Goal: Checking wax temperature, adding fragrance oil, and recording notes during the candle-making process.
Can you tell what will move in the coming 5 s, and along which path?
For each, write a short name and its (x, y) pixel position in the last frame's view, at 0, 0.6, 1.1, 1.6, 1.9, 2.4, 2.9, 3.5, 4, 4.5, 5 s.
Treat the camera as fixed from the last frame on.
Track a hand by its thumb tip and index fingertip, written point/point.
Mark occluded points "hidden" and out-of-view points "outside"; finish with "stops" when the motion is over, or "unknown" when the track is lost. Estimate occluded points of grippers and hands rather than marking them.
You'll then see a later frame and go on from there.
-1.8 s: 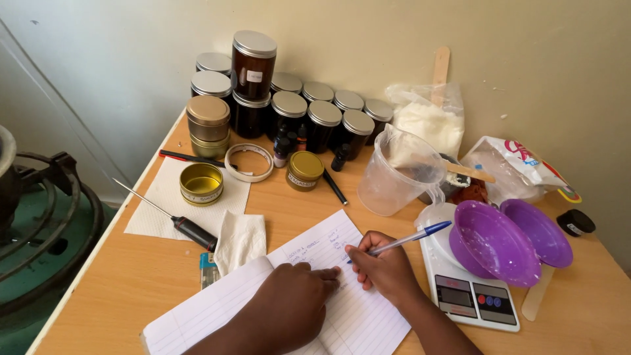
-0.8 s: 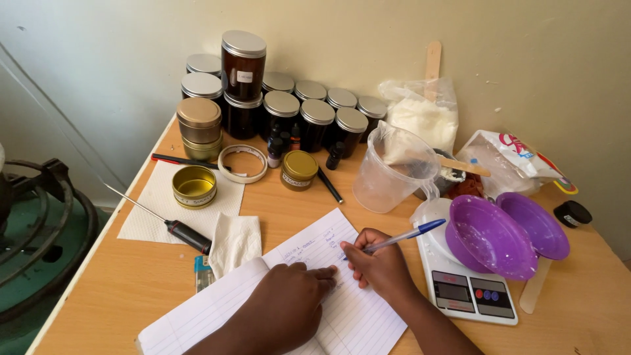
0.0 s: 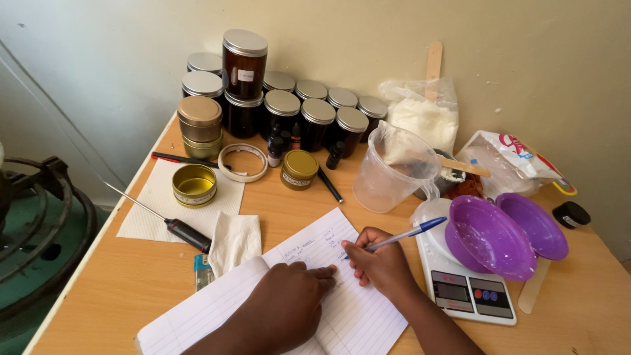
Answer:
blue ballpoint pen: (395, 239) (395, 237) (399, 235) (401, 235) (400, 236) (402, 234) (410, 243) (402, 235) (399, 240) stops
right hand: (344, 242)/(358, 254) (344, 243)/(358, 254) (346, 241)/(360, 252) (349, 238)/(362, 250) (350, 239)/(363, 250) (352, 237)/(365, 249) (354, 239)/(365, 246) (362, 237)/(361, 244) (347, 247)/(361, 253) stops

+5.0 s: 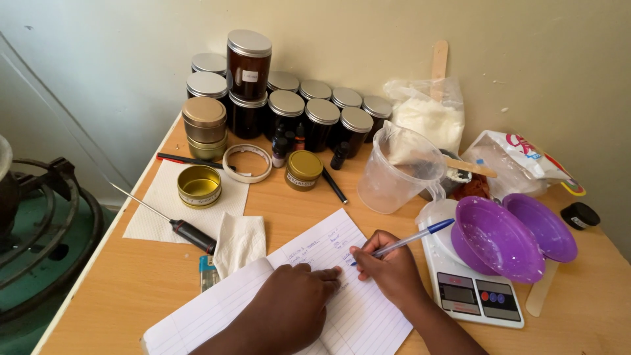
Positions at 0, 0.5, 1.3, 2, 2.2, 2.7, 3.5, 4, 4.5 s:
right hand: (350, 250)/(365, 258) (352, 249)/(366, 258) (355, 246)/(369, 255) (359, 242)/(372, 253) (358, 243)/(371, 254) (361, 243)/(375, 253) (355, 252)/(369, 258) stops

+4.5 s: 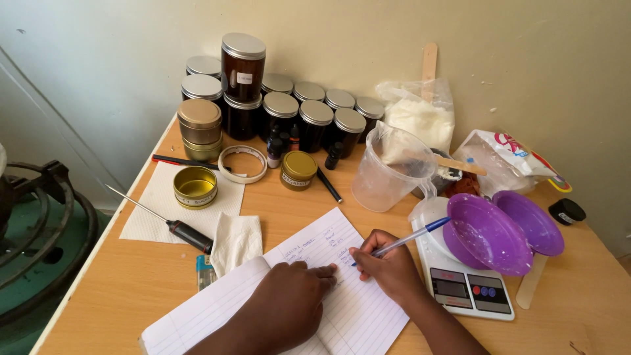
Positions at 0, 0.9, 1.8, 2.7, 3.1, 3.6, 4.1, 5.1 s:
blue ballpoint pen: (401, 242) (403, 243) (413, 241) (359, 255) (309, 295) hidden hidden hidden
red-covered exercise book: (287, 303) (288, 303) (288, 304) (295, 299) (294, 303) (355, 276) (347, 279) (410, 288)
left hand: (314, 302)/(331, 287) (313, 302)/(331, 285) (313, 301)/(333, 286) (235, 321)/(197, 298) (225, 303)/(218, 280) (332, 264)/(330, 246) (327, 316)/(327, 288) (338, 291)/(326, 246)
right hand: (350, 249)/(364, 259) (351, 251)/(366, 259) (362, 243)/(376, 254) (342, 280)/(341, 253) (336, 285)/(335, 279) (372, 237)/(363, 242) (386, 239)/(379, 249) (456, 286)/(436, 251)

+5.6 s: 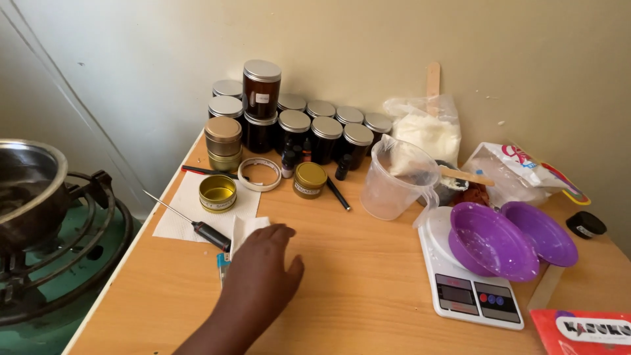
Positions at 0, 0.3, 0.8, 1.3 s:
red-covered exercise book: (484, 294) (549, 299) stops
crumpled white paper towel: (248, 232) (263, 270) (277, 261) (291, 234)
left hand: (299, 259)/(291, 230) (261, 251)/(257, 226) (281, 252)/(290, 247) (308, 234)/(322, 228)

